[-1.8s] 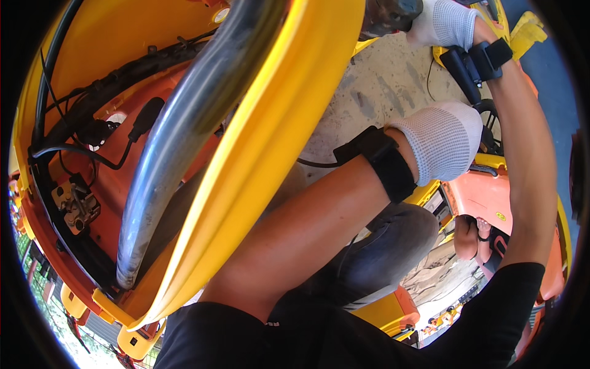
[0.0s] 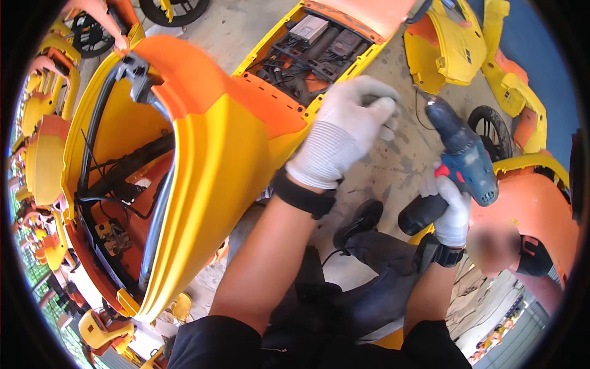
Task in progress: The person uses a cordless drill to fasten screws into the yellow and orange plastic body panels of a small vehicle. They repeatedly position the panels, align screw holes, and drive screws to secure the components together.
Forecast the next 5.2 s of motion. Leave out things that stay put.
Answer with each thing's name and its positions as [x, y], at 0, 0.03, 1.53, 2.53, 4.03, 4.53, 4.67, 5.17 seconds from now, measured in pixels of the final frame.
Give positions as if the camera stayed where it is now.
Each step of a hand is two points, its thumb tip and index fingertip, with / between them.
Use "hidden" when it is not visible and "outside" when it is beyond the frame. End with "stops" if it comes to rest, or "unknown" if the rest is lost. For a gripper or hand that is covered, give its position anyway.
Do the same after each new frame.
blue cordless drill: [464, 161] [463, 163] [455, 181] [459, 134] [420, 60] [396, 18] [389, 17] [395, 17]
left hand: [392, 101]/[395, 99] [390, 99]/[392, 96] [392, 104]/[388, 116] [393, 97]/[387, 108] [408, 138]/[416, 130] [412, 137]/[416, 128] [412, 138]/[415, 129] [409, 135]/[411, 127]
right hand: [441, 178]/[438, 161] [439, 178]/[437, 162] [428, 201]/[423, 185] [438, 140]/[427, 130] [406, 72]/[408, 73] [409, 43]/[413, 45] [406, 41]/[411, 42] [413, 44]/[416, 45]

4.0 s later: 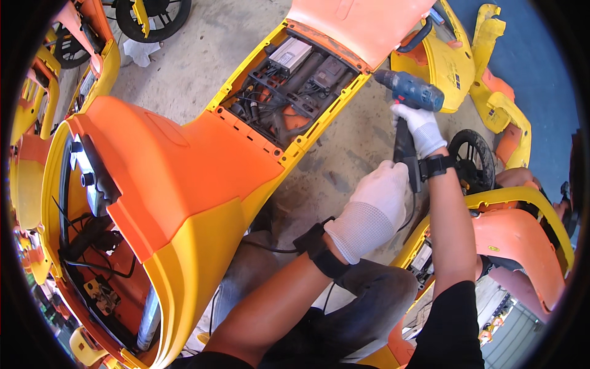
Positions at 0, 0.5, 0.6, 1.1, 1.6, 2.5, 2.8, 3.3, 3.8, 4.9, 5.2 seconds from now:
blue cordless drill: [410, 95] [389, 49] [382, 46] [387, 46] [387, 48] [449, 131] [444, 186] [287, 108] [278, 172] stops
black plastic storage bin: [288, 305] [288, 305] [288, 305] [288, 305] [288, 305] [288, 305] [288, 305] [288, 305] [288, 305] [295, 315] [286, 307]
left hand: [392, 192]/[401, 183] [396, 191]/[401, 182] [396, 192]/[399, 182] [393, 189]/[396, 180] [392, 189]/[396, 181] [410, 182]/[395, 174] [418, 239]/[390, 210] [309, 139]/[278, 146] [362, 211]/[345, 181] [178, 342]/[132, 319] [166, 328]/[126, 309]
right hand: [394, 106]/[395, 106] [401, 78]/[405, 79] [397, 74]/[402, 75] [405, 77]/[408, 78] [406, 77]/[410, 75] [432, 133]/[425, 126] [444, 175]/[426, 166] [359, 206]/[361, 194] [341, 228]/[343, 213] [279, 324]/[282, 309] [275, 327]/[275, 318]

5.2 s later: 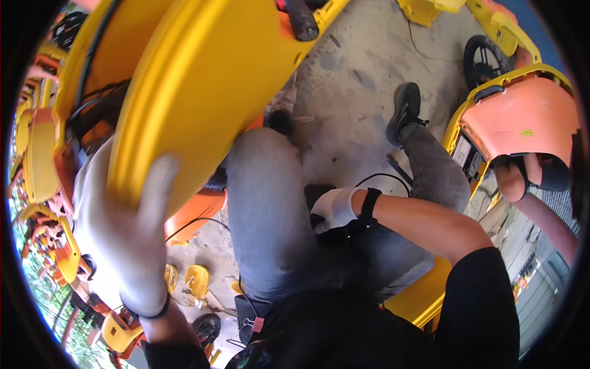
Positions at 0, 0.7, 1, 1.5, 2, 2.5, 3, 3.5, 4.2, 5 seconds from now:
black plastic storage bin: [327, 214] [356, 142] [375, 59] [391, 105] [395, 111] [396, 119] [393, 83] [377, 121] [378, 129] [394, 126]
left hand: [165, 158]/[118, 138] [125, 246]/[82, 241] [132, 250]/[94, 253] [134, 272]/[99, 268] [125, 283]/[93, 268] [381, 115]/[341, 92] [356, 53]/[334, 51] [361, 102]/[346, 111] [367, 109]/[345, 119] [360, 105]/[351, 107]
right hand: [318, 231]/[317, 223] [378, 145]/[377, 144] [377, 29]/[366, 12] [390, 113]/[388, 113] [364, 107]/[366, 108] [361, 114]/[361, 108] [360, 113]/[359, 107] [356, 141]/[355, 136] [356, 157]/[354, 151] [363, 158]/[359, 152]

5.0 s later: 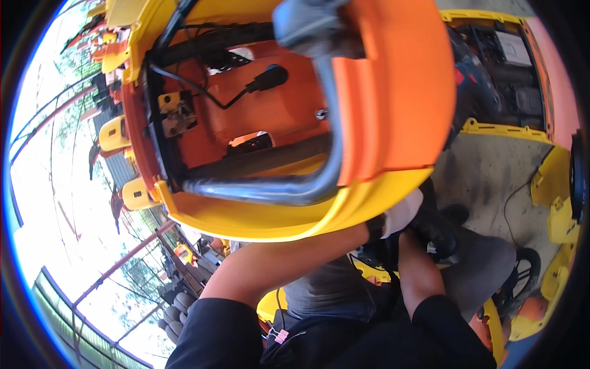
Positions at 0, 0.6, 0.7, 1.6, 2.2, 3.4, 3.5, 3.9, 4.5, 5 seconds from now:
blue cordless drill: [468, 83] [468, 83] [468, 83] [468, 83] [468, 83] [469, 70] [470, 60] [486, 69] hidden hidden
black plastic storage bin: [419, 229] [403, 221] [400, 221] [400, 229] [405, 227] stops
left hand: [406, 213]/[402, 205] [404, 214]/[409, 205] [400, 219]/[405, 210] [382, 248]/[388, 240] [468, 150]/[479, 170] [501, 118]/[500, 135] [502, 105]/[513, 124] [531, 119]/[529, 138] [551, 116]/[553, 111] [545, 108]/[548, 112]
right hand: [389, 207]/[393, 200] [388, 241]/[388, 241] [392, 249]/[389, 249] [448, 183]/[445, 194] [451, 186]/[455, 178] [456, 106]/[458, 103] [448, 102]/[452, 100] [462, 97]/[461, 91] [566, 196]/[568, 177] [561, 223]/[570, 200]

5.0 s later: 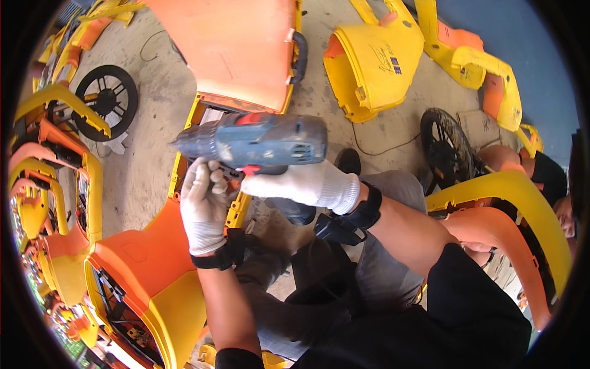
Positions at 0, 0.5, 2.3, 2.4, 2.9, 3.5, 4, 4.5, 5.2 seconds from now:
blue cordless drill: [263, 143] [265, 152] [296, 150] [296, 148] [293, 142] [283, 131] [257, 152] [250, 148] [240, 143]
left hand: [199, 166]/[206, 158] [204, 167]/[206, 155] [197, 156]/[208, 157] [197, 155]/[207, 154] [199, 150]/[210, 150] [194, 148]/[203, 143] [163, 166]/[173, 169] [172, 159]/[181, 168] [201, 196]/[207, 191]
right hand: [247, 186]/[242, 161] [261, 185]/[252, 153] [285, 184]/[275, 166] [284, 184]/[275, 166] [282, 179]/[275, 168] [278, 166]/[277, 174] [226, 138]/[225, 139] [258, 220]/[258, 217] [337, 303]/[341, 296]

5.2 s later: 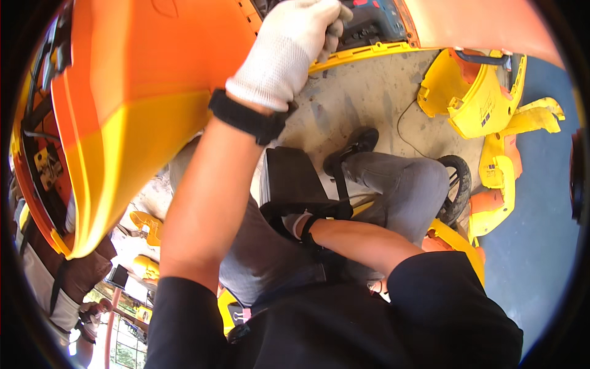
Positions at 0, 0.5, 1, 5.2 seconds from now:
left hand: [347, 22]/[350, 25] [318, 20]/[330, 40] [308, 44]/[316, 61] unknown
right hand: [279, 225]/[282, 220] [288, 206]/[293, 200] [284, 223]/[288, 223] unknown

